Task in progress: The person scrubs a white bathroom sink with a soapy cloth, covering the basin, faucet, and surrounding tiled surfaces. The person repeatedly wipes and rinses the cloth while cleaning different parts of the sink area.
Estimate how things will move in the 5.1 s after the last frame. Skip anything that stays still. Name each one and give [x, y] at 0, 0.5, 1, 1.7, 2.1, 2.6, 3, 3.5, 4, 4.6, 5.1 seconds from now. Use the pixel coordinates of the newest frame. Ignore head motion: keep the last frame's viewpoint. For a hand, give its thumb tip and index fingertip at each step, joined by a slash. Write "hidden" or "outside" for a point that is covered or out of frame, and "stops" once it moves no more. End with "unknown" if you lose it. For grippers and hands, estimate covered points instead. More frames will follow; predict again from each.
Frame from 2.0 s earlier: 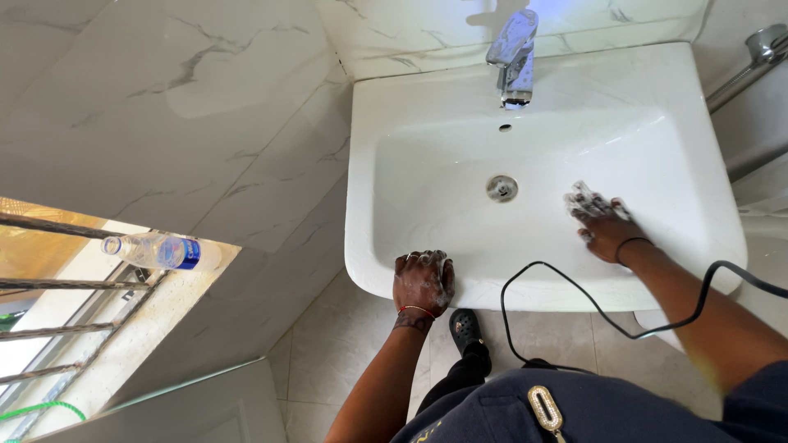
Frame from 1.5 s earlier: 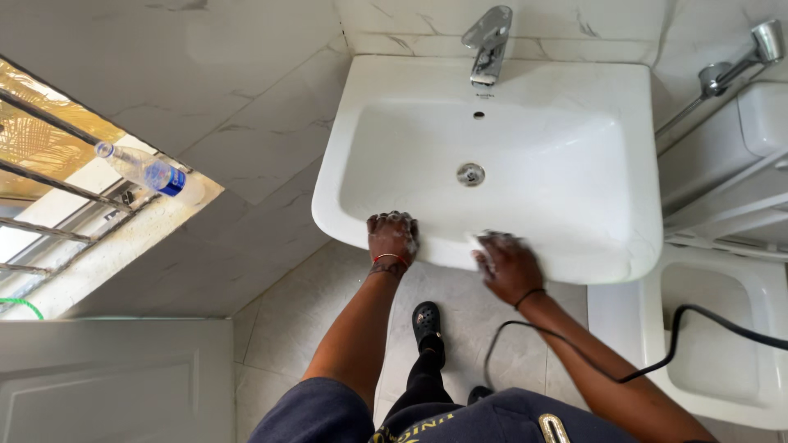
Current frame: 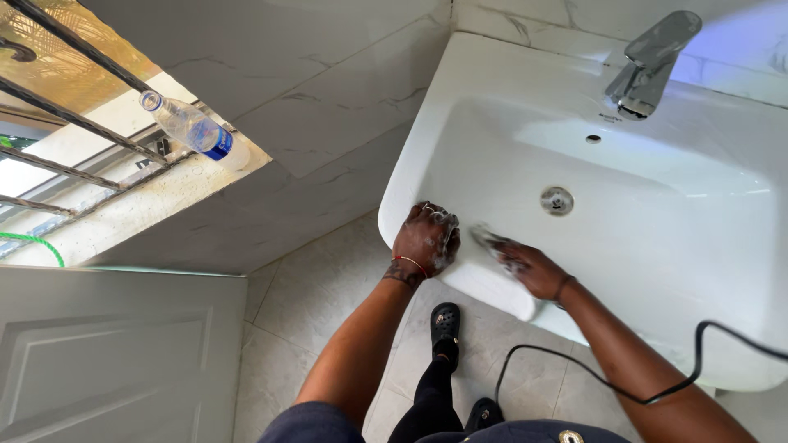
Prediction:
white soapy cloth: [492, 244] [507, 219] [472, 93] [485, 204] [445, 113] [590, 254] [655, 307] [758, 199] [746, 256] [611, 149] [518, 124]
left hand: [453, 234]/[451, 225] [452, 225]/[446, 206] [434, 219]/[429, 189] [448, 220]/[434, 191] [440, 208]/[415, 176] [443, 239]/[433, 222] [598, 315]/[573, 308] [644, 367]/[614, 344] [482, 279]/[476, 266] [485, 273]/[477, 273] [498, 278]/[492, 272]
right hand: [513, 270]/[497, 254] [480, 238]/[502, 215] [450, 108]/[459, 75] [465, 229]/[473, 195] [427, 139]/[424, 108] [581, 284]/[572, 249] [634, 339]/[636, 318] [714, 220]/[748, 187] [694, 280]/[728, 248] [596, 171]/[601, 148] [514, 158]/[510, 131]

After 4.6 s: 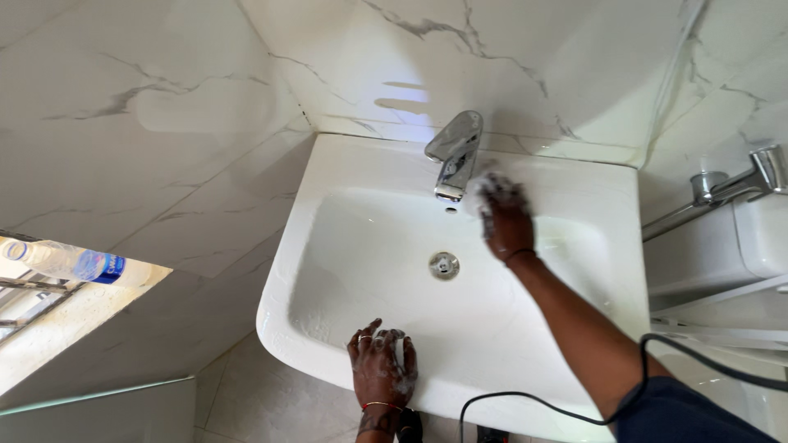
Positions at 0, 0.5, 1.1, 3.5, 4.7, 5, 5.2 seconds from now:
white soapy cloth: [490, 190] [407, 188] [299, 194] hidden [306, 230] [440, 284] [514, 280]
left hand: [405, 340]/[401, 340] [420, 340]/[416, 334] [318, 303]/[321, 301] [312, 293]/[279, 276] [326, 300]/[284, 277] [336, 292]/[326, 272] [343, 304]/[336, 290]
right hand: [484, 211]/[482, 191] [414, 217]/[402, 196] [302, 213]/[293, 200] unknown

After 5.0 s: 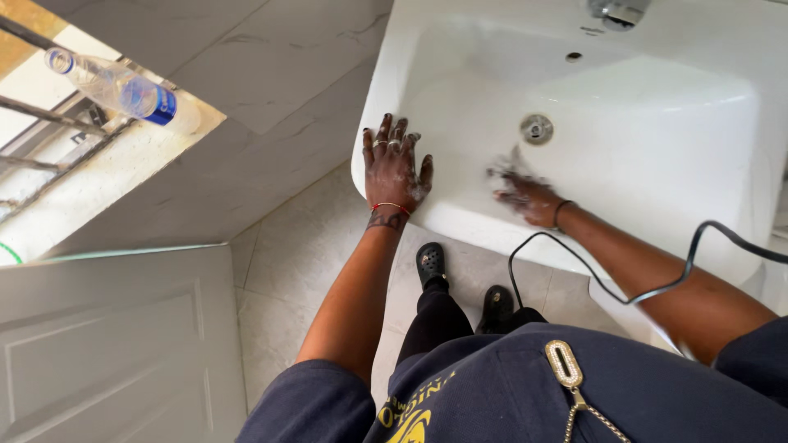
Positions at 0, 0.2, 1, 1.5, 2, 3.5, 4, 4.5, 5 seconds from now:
white soapy cloth: [512, 176] [595, 181] [585, 199] [589, 162] [593, 171] [527, 162] [579, 151] [590, 156] [571, 154]
left hand: [423, 157]/[411, 136] [428, 172]/[418, 158] [537, 231]/[532, 188] [576, 176]/[554, 149] [553, 170]/[543, 138] [496, 134]/[502, 106] [525, 113]/[515, 103] [537, 122]/[537, 90] [519, 137]/[521, 114]
right hand: [507, 198]/[509, 165] [550, 204]/[561, 178] [587, 222]/[582, 199] [601, 171]/[607, 141] [607, 205]/[622, 164] [558, 146]/[567, 138] [676, 116]/[667, 120] [690, 154]/[675, 154] [635, 168]/[651, 144]

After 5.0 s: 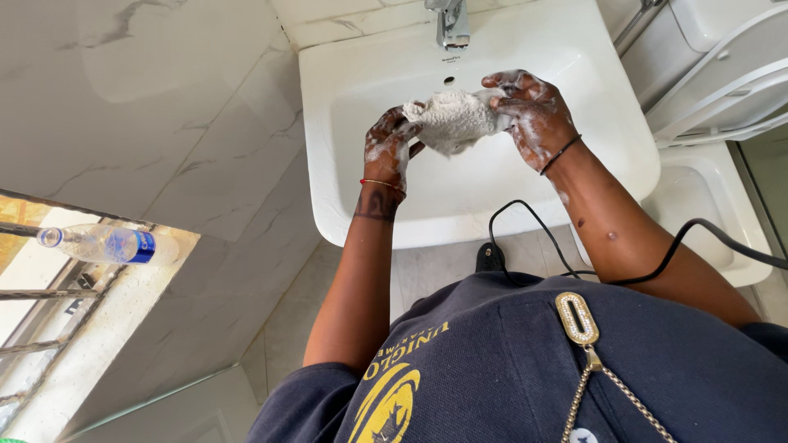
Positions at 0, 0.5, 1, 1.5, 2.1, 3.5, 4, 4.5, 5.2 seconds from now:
white soapy cloth: [453, 119] [450, 195] [530, 145] [489, 141] [426, 155] [313, 152] [309, 148] [347, 108] [400, 53]
left hand: [414, 123]/[413, 110] [429, 206]/[423, 201] [376, 198]/[373, 195] [355, 192]/[352, 188] [350, 178]/[349, 171] [330, 182]/[298, 171] [352, 187]/[321, 159] [338, 154]/[311, 124] [327, 150]/[290, 127]
right hand: [493, 108]/[495, 89] [447, 176]/[450, 164] [493, 167]/[495, 153] [472, 165]/[472, 148] [426, 175]/[426, 151] [325, 192]/[301, 161] [331, 163]/[313, 145] [352, 73]/[358, 73] [415, 72]/[404, 51]

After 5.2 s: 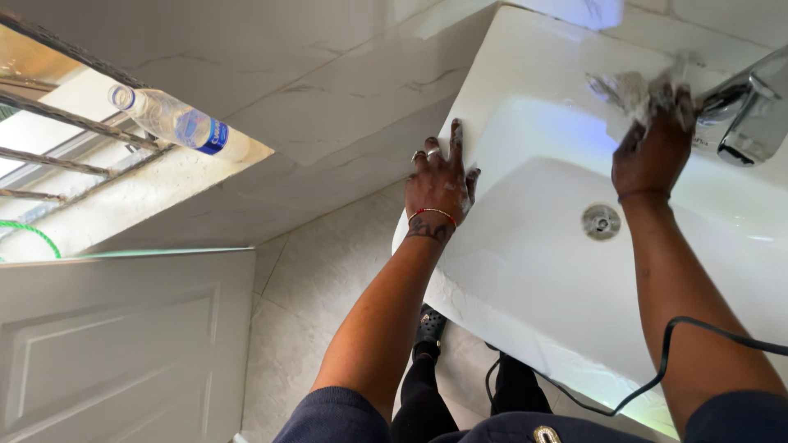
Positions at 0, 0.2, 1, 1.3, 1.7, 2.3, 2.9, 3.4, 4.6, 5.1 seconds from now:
white soapy cloth: [640, 98] [632, 89] outside [719, 181] [760, 185] outside outside [648, 186] [646, 184] [614, 189]
chrome faucet lever: [773, 71] [773, 71] [773, 71] [773, 71] [773, 71] [773, 71] outside outside outside outside
left hand: [477, 172]/[453, 119] [479, 167]/[455, 116] [481, 168]/[464, 116] [490, 164]/[476, 112] [732, 150]/[714, 149] [685, 139]/[666, 148] [678, 154]/[670, 116] [762, 98]/outside outside outside
right hand: [639, 134]/[648, 100] [606, 115]/[641, 97] [765, 202]/outside [692, 212]/[710, 179] [732, 188]/[768, 174] [776, 74]/outside [751, 129]/[757, 94] [676, 177]/[671, 160] [634, 187]/[639, 171] [647, 175]/[628, 165]

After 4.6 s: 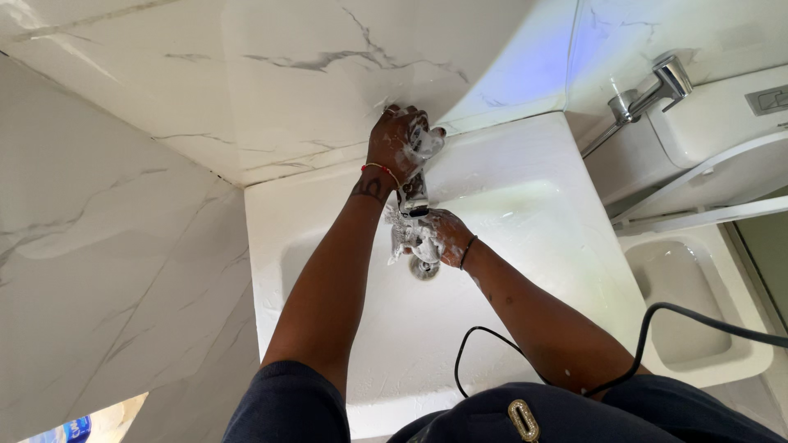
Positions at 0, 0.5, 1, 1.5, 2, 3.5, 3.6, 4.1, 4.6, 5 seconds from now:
white soapy cloth: [415, 236] [411, 246] [408, 220] [356, 136] [381, 146] [497, 148] [438, 186] [386, 158] [400, 182] [494, 156]
chrome faucet lever: [419, 135] [420, 144] [371, 155] stops
left hand: [442, 137]/[423, 131] [436, 149]/[431, 130] [419, 189]/[391, 163] [426, 201]/[417, 194] [405, 200]/[399, 197] [408, 243]/[386, 197] [404, 244]/[378, 195] [303, 249]/[263, 216] [300, 247]/[259, 220] [305, 252]/[295, 211]
right hand: [408, 245]/[406, 231] [419, 225]/[407, 225] [419, 209]/[402, 188] [351, 148]/[345, 110] [379, 140]/[387, 130] [483, 172]/[482, 137] [419, 206]/[419, 182] [346, 170]/[377, 143] [411, 208]/[389, 191] [474, 167]/[489, 141]

